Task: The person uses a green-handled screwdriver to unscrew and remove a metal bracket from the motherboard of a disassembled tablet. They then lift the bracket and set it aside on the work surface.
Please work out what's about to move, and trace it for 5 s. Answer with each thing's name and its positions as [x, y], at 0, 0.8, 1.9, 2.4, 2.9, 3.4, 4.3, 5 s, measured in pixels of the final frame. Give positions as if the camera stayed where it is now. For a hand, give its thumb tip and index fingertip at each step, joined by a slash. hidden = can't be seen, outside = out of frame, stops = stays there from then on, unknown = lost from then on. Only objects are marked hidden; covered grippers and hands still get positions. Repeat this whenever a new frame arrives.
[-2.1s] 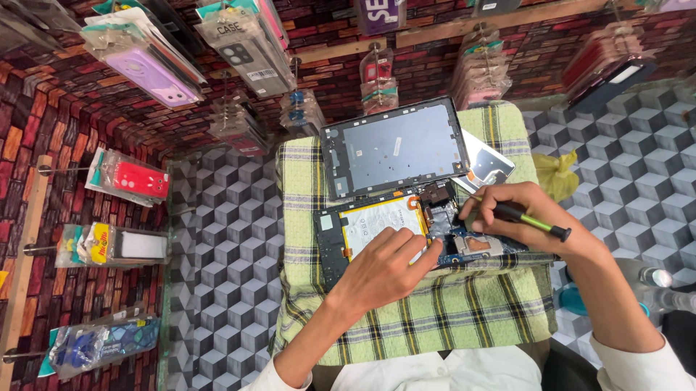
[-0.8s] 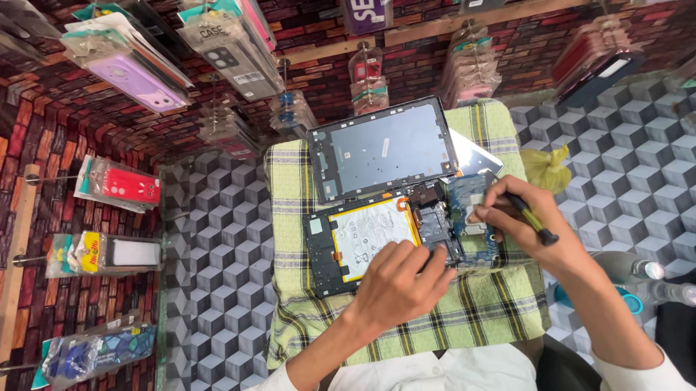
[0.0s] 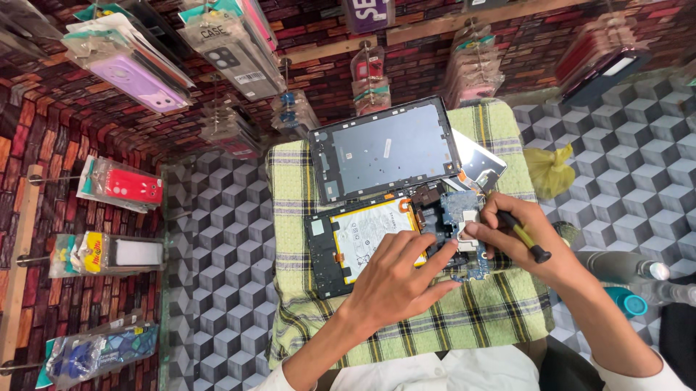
green-handled screwdriver: [522, 235] [524, 215] [481, 218] [489, 218] [505, 207] [529, 215] [529, 255] [517, 277]
blue tablet motherboard: [465, 234] [474, 224] [447, 224] [445, 225] [452, 225] [465, 221] [467, 236] [460, 258]
left hand: [453, 287]/[450, 245] [430, 258]/[426, 235] [431, 254]/[426, 219] [420, 247]/[424, 221] [418, 245]/[416, 216] [426, 255]/[428, 237] [431, 262]/[429, 246] [424, 269]/[422, 256]
right hand: [469, 227]/[494, 231] [480, 207]/[504, 211] [449, 202]/[471, 207] [448, 214]/[478, 208] [459, 208]/[488, 204] [481, 208]/[508, 207] [473, 249]/[514, 234] [472, 284]/[505, 271]

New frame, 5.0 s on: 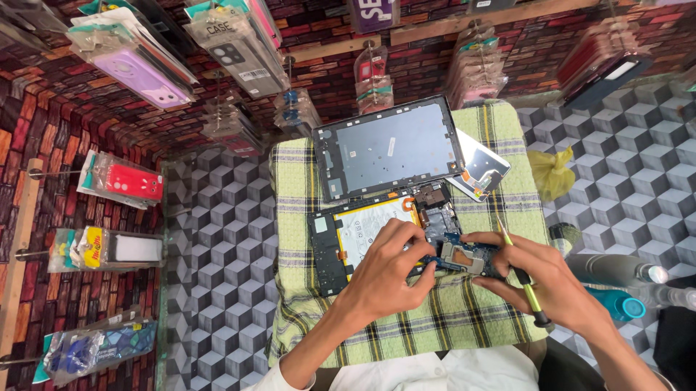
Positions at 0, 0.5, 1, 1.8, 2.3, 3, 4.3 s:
green-handled screwdriver: [522, 277] [537, 281] [509, 283] [480, 287] [483, 290] [484, 287] [487, 286]
blue tablet motherboard: [465, 257] [478, 251] [458, 236] [444, 236] [448, 245] [448, 244] [449, 237]
tablet back cover: [387, 148] [387, 148] [387, 148] [387, 148] [387, 148] [389, 162] [387, 153]
left hand: [429, 267]/[428, 254] [430, 253]/[436, 233] [426, 249]/[428, 226] [421, 256]/[421, 224] [441, 243]/[456, 204] [441, 243]/[455, 204] [413, 228]/[437, 209]
right hand: [477, 283]/[510, 271] [488, 270]/[525, 267] [468, 263]/[495, 266] [443, 280]/[465, 266] [444, 280]/[466, 267] [446, 282]/[470, 268] [447, 283]/[474, 271]

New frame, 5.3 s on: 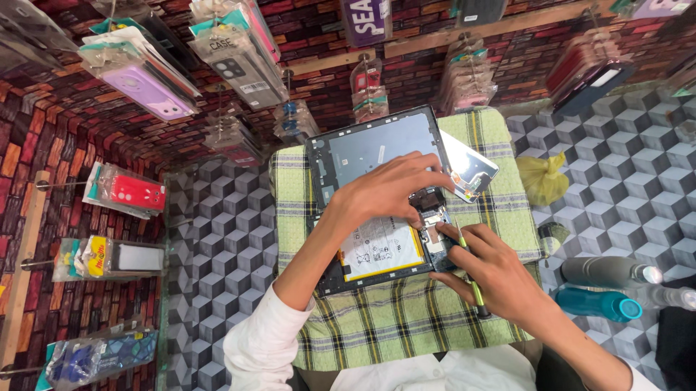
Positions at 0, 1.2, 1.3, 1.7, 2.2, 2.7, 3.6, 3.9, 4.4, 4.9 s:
green-handled screwdriver: [472, 277] [476, 282] [477, 281] [479, 281] [479, 281] [477, 280] [476, 281] [482, 285] stops
blue tablet motherboard: [436, 234] [438, 243] [438, 242] [438, 244] [439, 245] [439, 245] [438, 241] [437, 242] [437, 242] [439, 248]
black and copper speaker module: [427, 200] [429, 209] [429, 209] [429, 208] [430, 210] [428, 209] hidden hidden [400, 193] [400, 193]
left hand: [416, 228]/[453, 189] [394, 299]/[407, 210] [399, 298]/[410, 210] [407, 247]/[435, 214] [418, 237]/[449, 209] [419, 236]/[442, 204] [407, 197]/[417, 188] [414, 232]/[425, 222] [427, 265]/[425, 232] [417, 232]/[435, 203]
right hand: [438, 277]/[458, 261] [440, 288]/[463, 267] [441, 288]/[464, 268] [440, 290]/[466, 269] [440, 291]/[461, 266] [440, 291]/[461, 266] [437, 290]/[460, 267] [444, 289]/[466, 272] stops

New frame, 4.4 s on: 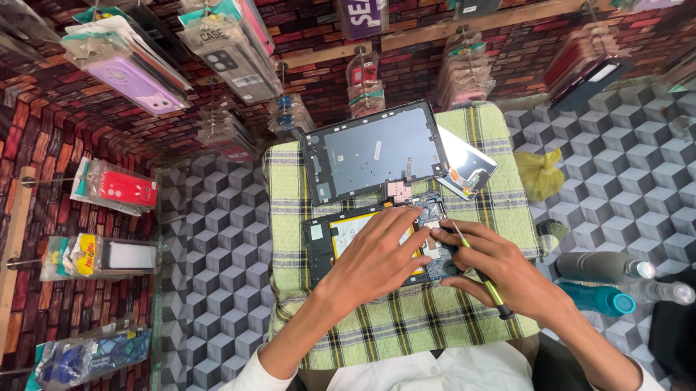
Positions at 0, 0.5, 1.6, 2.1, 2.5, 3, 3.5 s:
left hand: [425, 263]/[423, 230] [414, 228]/[433, 199] [422, 284]/[422, 258] [410, 278]/[413, 263] [408, 279]/[412, 265] [409, 280]/[414, 264] [404, 286]/[410, 271]
right hand: [445, 285]/[464, 267] [445, 284]/[468, 268] [457, 278]/[452, 270] [467, 298]/[471, 274] [463, 293]/[472, 274] [434, 276]/[446, 268] [431, 279]/[461, 267]

